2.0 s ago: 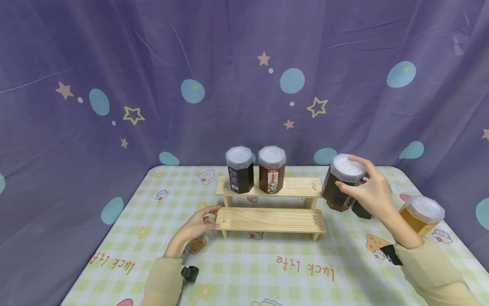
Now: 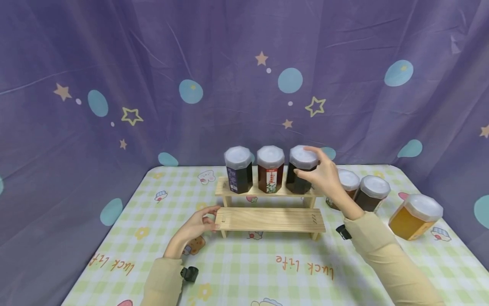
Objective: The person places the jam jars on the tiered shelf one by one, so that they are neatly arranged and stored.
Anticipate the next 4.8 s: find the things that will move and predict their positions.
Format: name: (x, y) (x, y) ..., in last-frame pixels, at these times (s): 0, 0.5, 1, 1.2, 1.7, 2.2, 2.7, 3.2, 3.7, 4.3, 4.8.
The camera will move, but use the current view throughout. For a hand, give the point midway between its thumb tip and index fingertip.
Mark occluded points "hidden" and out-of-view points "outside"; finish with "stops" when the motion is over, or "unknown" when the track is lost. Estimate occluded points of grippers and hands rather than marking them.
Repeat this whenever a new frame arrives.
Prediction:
right hand: (294, 159) (292, 159) (291, 160) (291, 160) (292, 160) (301, 161) (312, 165) (322, 173) (340, 179) (363, 183) (386, 189)

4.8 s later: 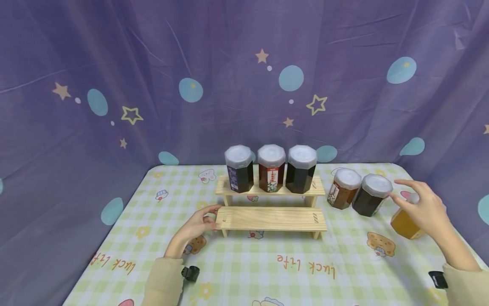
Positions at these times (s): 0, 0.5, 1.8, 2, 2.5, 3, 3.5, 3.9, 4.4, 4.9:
right hand: (388, 188) (405, 191) (420, 203) (418, 204) (416, 207) (417, 207) (417, 208) (418, 208) (417, 208) (414, 206)

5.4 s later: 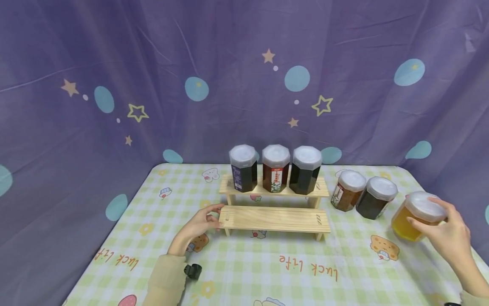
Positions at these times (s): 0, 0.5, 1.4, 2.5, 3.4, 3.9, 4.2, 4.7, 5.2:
yellow jam jar with silver lid: (418, 216) (405, 213) (366, 205) (314, 200) (282, 204) (266, 204) (260, 204) (251, 205) (245, 205)
right hand: (415, 208) (402, 206) (362, 201) (309, 198) (276, 201) (259, 201) (252, 201) (242, 201) (236, 200)

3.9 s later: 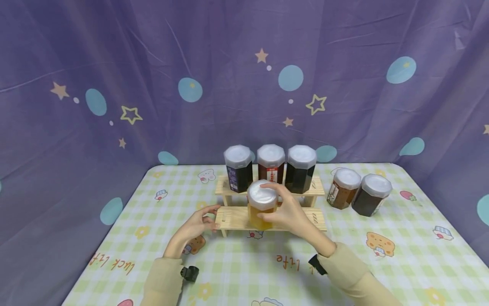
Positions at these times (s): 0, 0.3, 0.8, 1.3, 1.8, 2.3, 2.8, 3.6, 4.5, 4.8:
yellow jam jar with silver lid: (262, 204) (256, 204) (246, 205) (240, 206) stops
right hand: (255, 201) (248, 201) (237, 202) (232, 201) (229, 201) (228, 201) (228, 200) (231, 200) (251, 201) (262, 200)

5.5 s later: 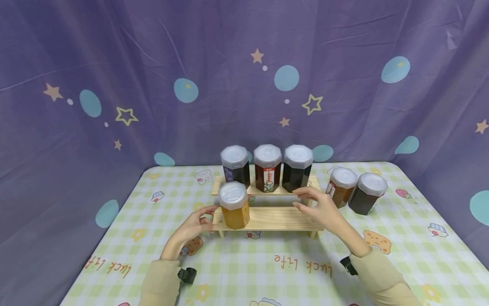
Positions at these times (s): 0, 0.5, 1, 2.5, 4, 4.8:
right hand: (288, 198) (315, 192) (345, 184) (364, 184) stops

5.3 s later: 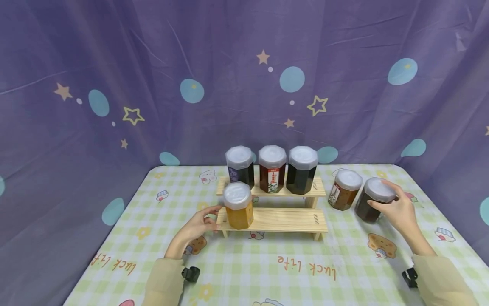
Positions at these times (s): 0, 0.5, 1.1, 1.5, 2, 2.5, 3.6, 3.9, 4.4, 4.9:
dark jam jar with silver lid: (375, 201) (375, 201) (367, 203) (356, 205) (340, 205) (320, 205) (290, 207) (282, 207) (275, 207) (272, 207)
right hand: (371, 189) (371, 191) (362, 196) (351, 197) (334, 198) (315, 199) (283, 200) (277, 201) (268, 201) (265, 201)

